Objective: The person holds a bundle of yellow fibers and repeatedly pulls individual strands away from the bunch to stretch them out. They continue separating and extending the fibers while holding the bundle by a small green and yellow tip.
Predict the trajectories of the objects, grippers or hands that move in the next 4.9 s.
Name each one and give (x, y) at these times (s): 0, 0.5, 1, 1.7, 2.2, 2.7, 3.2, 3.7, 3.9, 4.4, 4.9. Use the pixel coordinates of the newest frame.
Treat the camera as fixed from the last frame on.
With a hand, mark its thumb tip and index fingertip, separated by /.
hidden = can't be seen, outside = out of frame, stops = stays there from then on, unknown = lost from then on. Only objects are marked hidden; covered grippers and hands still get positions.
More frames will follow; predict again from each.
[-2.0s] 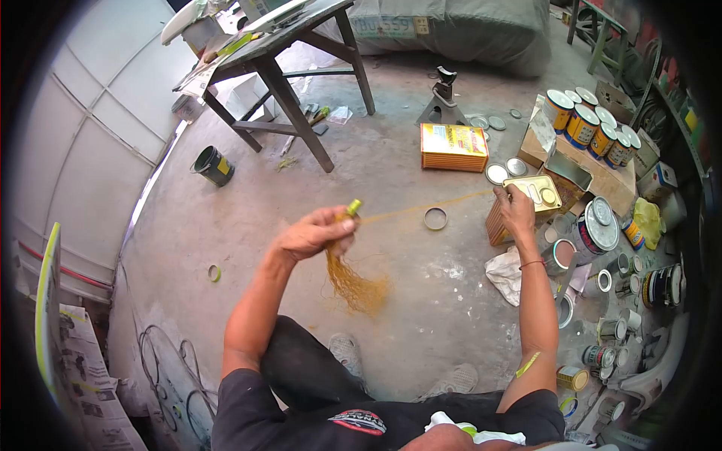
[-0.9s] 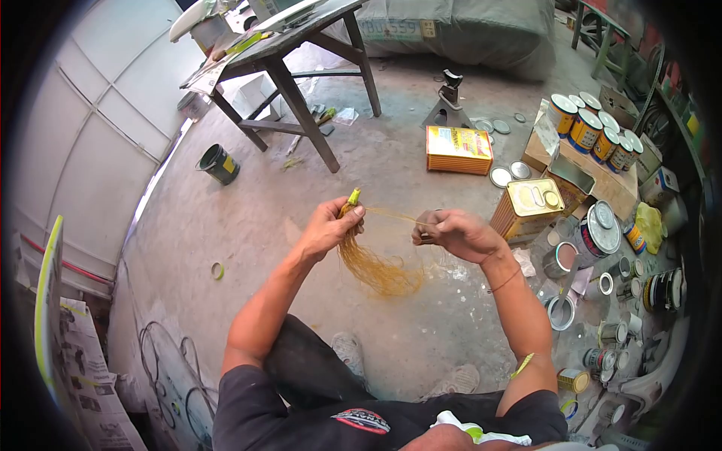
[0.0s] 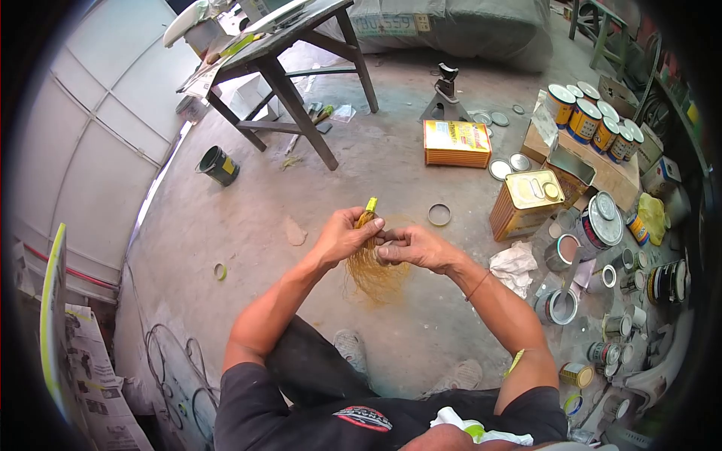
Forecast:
yellow fiber bundle with green taped tip: (365, 254) (337, 263) (376, 246) (375, 255) (377, 254) (370, 255) (358, 248) (265, 223) (304, 236) (383, 262) (380, 248)
left hand: (382, 221)/(379, 227) (358, 221)/(359, 232) (373, 209)/(382, 217) (383, 228)/(389, 229) (384, 221)/(385, 231) (382, 219)/(386, 225) (361, 194)/(359, 203) (244, 181)/(248, 189) (336, 201)/(334, 207) (403, 223)/(403, 230) (389, 205)/(384, 211)
right hand: (382, 250)/(378, 242) (491, 181)/(491, 191) (400, 247)/(403, 235) (399, 244)/(401, 240) (399, 243)/(402, 238) (399, 237)/(399, 232) (406, 236)/(404, 247) (501, 225)/(502, 223) (457, 208)/(453, 203) (408, 235)/(402, 242) (440, 258)/(434, 263)

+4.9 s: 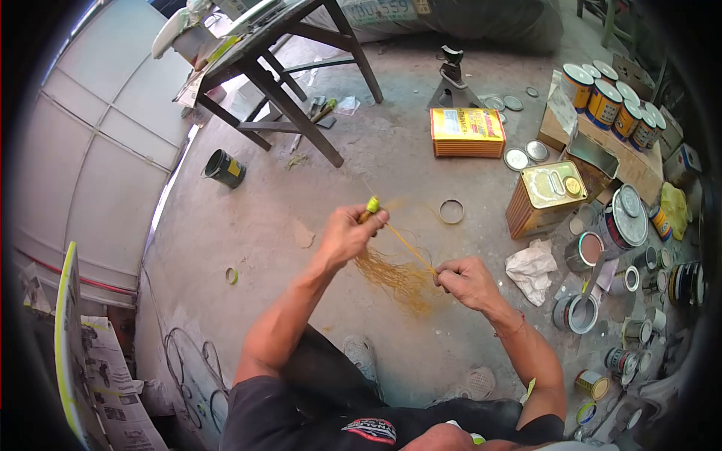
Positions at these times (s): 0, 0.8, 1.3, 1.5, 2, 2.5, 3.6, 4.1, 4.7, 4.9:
yellow fiber bundle with green taped tip: (377, 264) (382, 262) (420, 277) (401, 267) (270, 231) (399, 273) (360, 247) (353, 242) (405, 291) (408, 292)
left hand: (385, 215)/(381, 221) (408, 246)/(402, 248) (441, 269)/(437, 270) (420, 237)/(412, 240) (230, 188)/(236, 199) (418, 257)/(407, 267) (351, 188)/(350, 203) (370, 222)/(365, 227) (427, 287)/(426, 279) (429, 286)/(427, 279)
right hand: (445, 274)/(438, 278) (445, 277)/(442, 268) (442, 280)/(434, 289) (453, 286)/(447, 296) (502, 310)/(507, 307) (438, 274)/(431, 270) (460, 297)/(453, 297) (499, 283)/(498, 277) (432, 295)/(423, 297) (434, 297)/(426, 297)

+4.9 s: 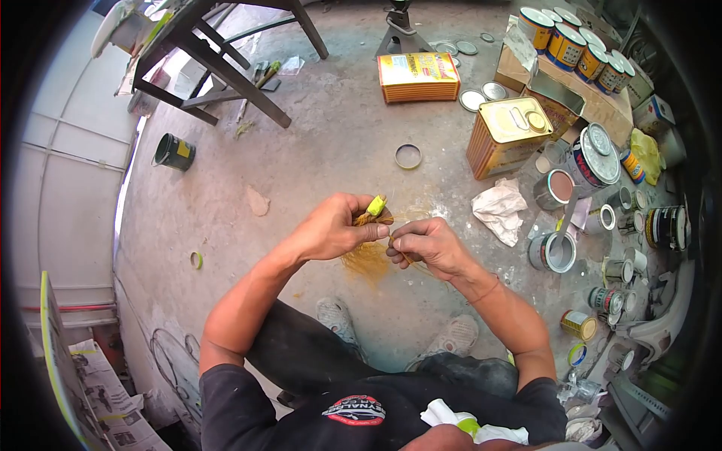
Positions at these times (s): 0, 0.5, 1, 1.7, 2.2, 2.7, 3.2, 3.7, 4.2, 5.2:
yellow fiber bundle with green taped tip: (367, 240) (278, 182) (292, 192) (379, 250) (328, 206) (276, 183) (387, 247) (374, 232) (247, 181) (383, 249)
left hand: (389, 230)/(386, 223) (243, 127)/(244, 124) (310, 164)/(306, 166) (402, 240)/(399, 236) (316, 154)/(311, 161) (277, 149)/(280, 161) (402, 236)/(394, 236) (388, 217)/(382, 215) (185, 147)/(191, 150) (403, 239)/(401, 231)
right hand: (398, 242)/(389, 244) (431, 246)/(424, 250) (461, 217)/(459, 214) (404, 245)/(397, 247) (426, 248)/(420, 253) (474, 220)/(474, 222) (408, 244)/(401, 237) (418, 246)/(408, 247) (469, 246)/(467, 245) (413, 243)/(408, 240)

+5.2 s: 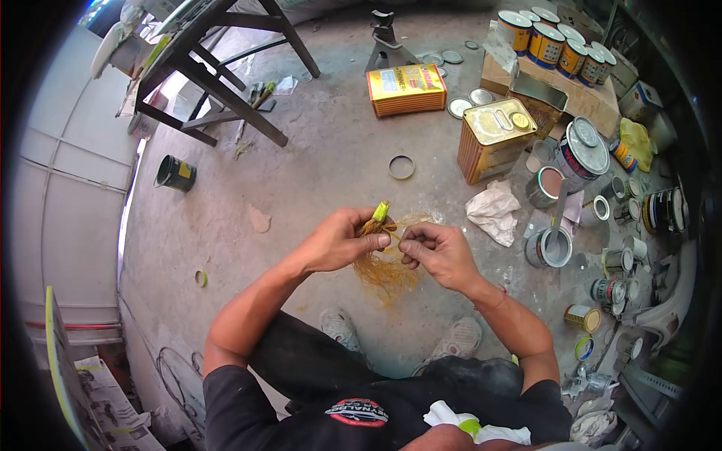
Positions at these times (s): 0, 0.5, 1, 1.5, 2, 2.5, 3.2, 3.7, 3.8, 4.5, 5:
yellow fiber bundle with green taped tip: (376, 250) (378, 252) (380, 250) (359, 243) (332, 220) (305, 210) (364, 232) (374, 231) (332, 210) (352, 238) (341, 236)
left hand: (393, 239)/(392, 233) (387, 243)/(389, 233) (392, 245)/(393, 235) (369, 215)/(369, 213) (323, 172)/(326, 181) (278, 160)/(282, 169) (381, 220)/(380, 228) (370, 210)/(366, 212) (318, 168)/(321, 173) (370, 219)/(365, 225) (347, 189)/(344, 192)
right hand: (404, 244)/(399, 242) (404, 244)/(400, 240) (399, 246)/(395, 243) (414, 232)/(403, 217) (416, 233)/(405, 235) (440, 240)/(438, 235) (408, 233)/(398, 222) (409, 232)/(397, 236) (420, 234)/(410, 239) (403, 234)/(397, 229) (416, 251)/(410, 258)

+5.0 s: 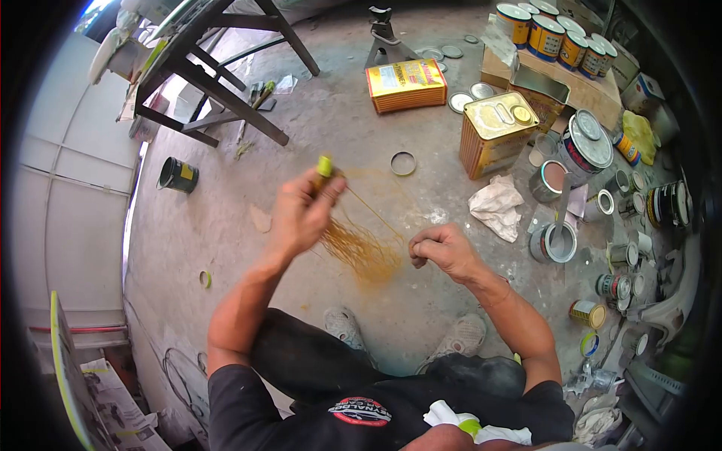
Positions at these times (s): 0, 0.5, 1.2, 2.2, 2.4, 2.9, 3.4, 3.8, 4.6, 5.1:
yellow fiber bundle with green taped tip: (341, 235) (229, 203) (377, 275) (373, 266) (376, 263) (302, 234) (287, 210) (367, 256) (316, 238) (359, 248)
left hand: (345, 187)/(342, 190) (195, 168)/(201, 175) (390, 252)/(379, 252) (377, 266)/(377, 251) (386, 265)/(385, 249) (278, 174)/(283, 177) (293, 183)/(299, 184) (385, 232)/(389, 232) (315, 194)/(324, 197) (372, 214)/(375, 217)
right hand: (417, 248)/(411, 256) (474, 246)/(479, 248) (398, 268)/(393, 262) (396, 279)/(390, 261) (397, 267)/(398, 260) (462, 225)/(455, 231) (469, 210)/(470, 207) (390, 256)/(388, 248) (491, 194)/(491, 173) (445, 233)/(445, 204)

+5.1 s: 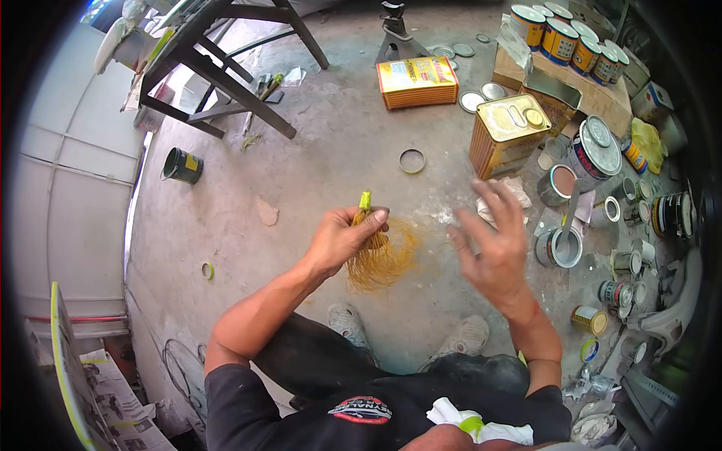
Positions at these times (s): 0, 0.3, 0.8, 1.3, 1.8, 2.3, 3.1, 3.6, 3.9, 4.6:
yellow fiber bundle with green taped tip: (369, 248) (373, 252) (373, 251) (268, 192) (369, 241) (387, 254) (312, 215) (388, 250) (385, 250) (383, 247)
left hand: (384, 214)/(386, 217) (387, 219)/(393, 221) (396, 229)/(396, 219) (222, 149)/(226, 148) (400, 219)/(395, 215) (406, 235)/(401, 223) (332, 181)/(333, 183) (408, 236)/(404, 223) (406, 236)/(403, 223) (393, 229)/(401, 214)
right hand: (457, 236)/(460, 208) (404, 259)/(402, 248) (409, 250)/(406, 250) (462, 246)/(465, 244) (414, 245)/(413, 233) (419, 244)/(410, 250) (451, 224)/(449, 214) (413, 245)/(411, 245) (410, 252)/(411, 251) (413, 241)/(407, 243)

